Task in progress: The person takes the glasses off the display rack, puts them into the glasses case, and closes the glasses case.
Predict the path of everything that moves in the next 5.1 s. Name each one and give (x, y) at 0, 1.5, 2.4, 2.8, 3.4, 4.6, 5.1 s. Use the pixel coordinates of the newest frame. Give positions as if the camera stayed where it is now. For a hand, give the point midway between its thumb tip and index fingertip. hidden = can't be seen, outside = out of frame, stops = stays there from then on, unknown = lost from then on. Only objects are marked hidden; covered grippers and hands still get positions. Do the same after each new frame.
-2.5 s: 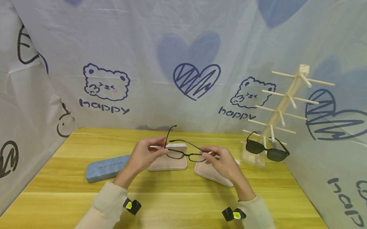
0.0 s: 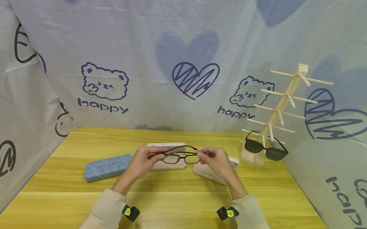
black-framed clear eyeglasses: (182, 158) (174, 159) (167, 157) stops
left hand: (166, 151) (160, 153) (152, 151) (151, 152) (150, 154) stops
right hand: (196, 151) (189, 153) (181, 151) (180, 152) (179, 153) stops

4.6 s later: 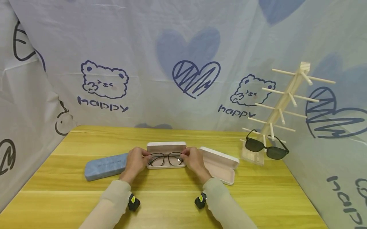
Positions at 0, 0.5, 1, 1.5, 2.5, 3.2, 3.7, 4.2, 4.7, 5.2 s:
left hand: (151, 154) (152, 154) (152, 154) (145, 146) (151, 142) (151, 144) (152, 148) (152, 151) (152, 151) (152, 154)
right hand: (180, 153) (179, 154) (179, 154) (183, 148) (181, 141) (180, 143) (180, 147) (180, 151) (180, 152) (180, 154)

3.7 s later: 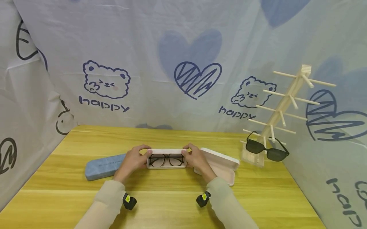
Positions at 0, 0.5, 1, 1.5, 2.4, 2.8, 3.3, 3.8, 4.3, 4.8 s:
left hand: (152, 148) (152, 151) (153, 151) (152, 154) (152, 154) (162, 146) (178, 142) (201, 141) (218, 141) (233, 140)
right hand: (180, 148) (180, 151) (181, 152) (181, 154) (181, 156) (184, 152) (201, 143) (231, 140) (256, 144) (274, 146)

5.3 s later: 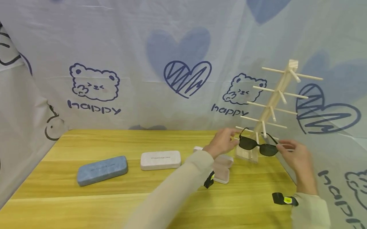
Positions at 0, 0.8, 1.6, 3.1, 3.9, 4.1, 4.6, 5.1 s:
black sunglasses: (258, 146) (259, 146) (247, 148) (200, 149) (190, 154) stops
left hand: (237, 135) (242, 135) (229, 137) (185, 136) (176, 143) stops
right hand: (273, 142) (274, 145) (262, 145) (217, 138) (207, 143) (205, 144) (202, 146) (202, 147)

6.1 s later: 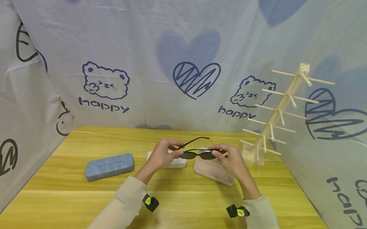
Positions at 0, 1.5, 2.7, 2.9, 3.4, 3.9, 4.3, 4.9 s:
black sunglasses: (198, 155) (196, 159) (211, 164) (212, 164) (215, 167) stops
left hand: (183, 147) (183, 151) (194, 152) (195, 153) (197, 155) stops
right hand: (209, 148) (208, 152) (224, 161) (225, 163) (228, 166) stops

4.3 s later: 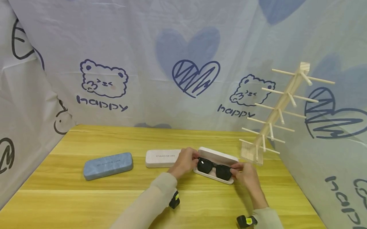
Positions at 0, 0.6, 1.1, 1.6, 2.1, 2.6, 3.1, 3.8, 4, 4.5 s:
left hand: (197, 156) (197, 156) (196, 158) (194, 148) (202, 144) (201, 146) (201, 148) (201, 152) (201, 153) (201, 155)
right hand: (227, 167) (227, 166) (227, 167) (235, 161) (232, 154) (229, 155) (228, 158) (228, 163) stops

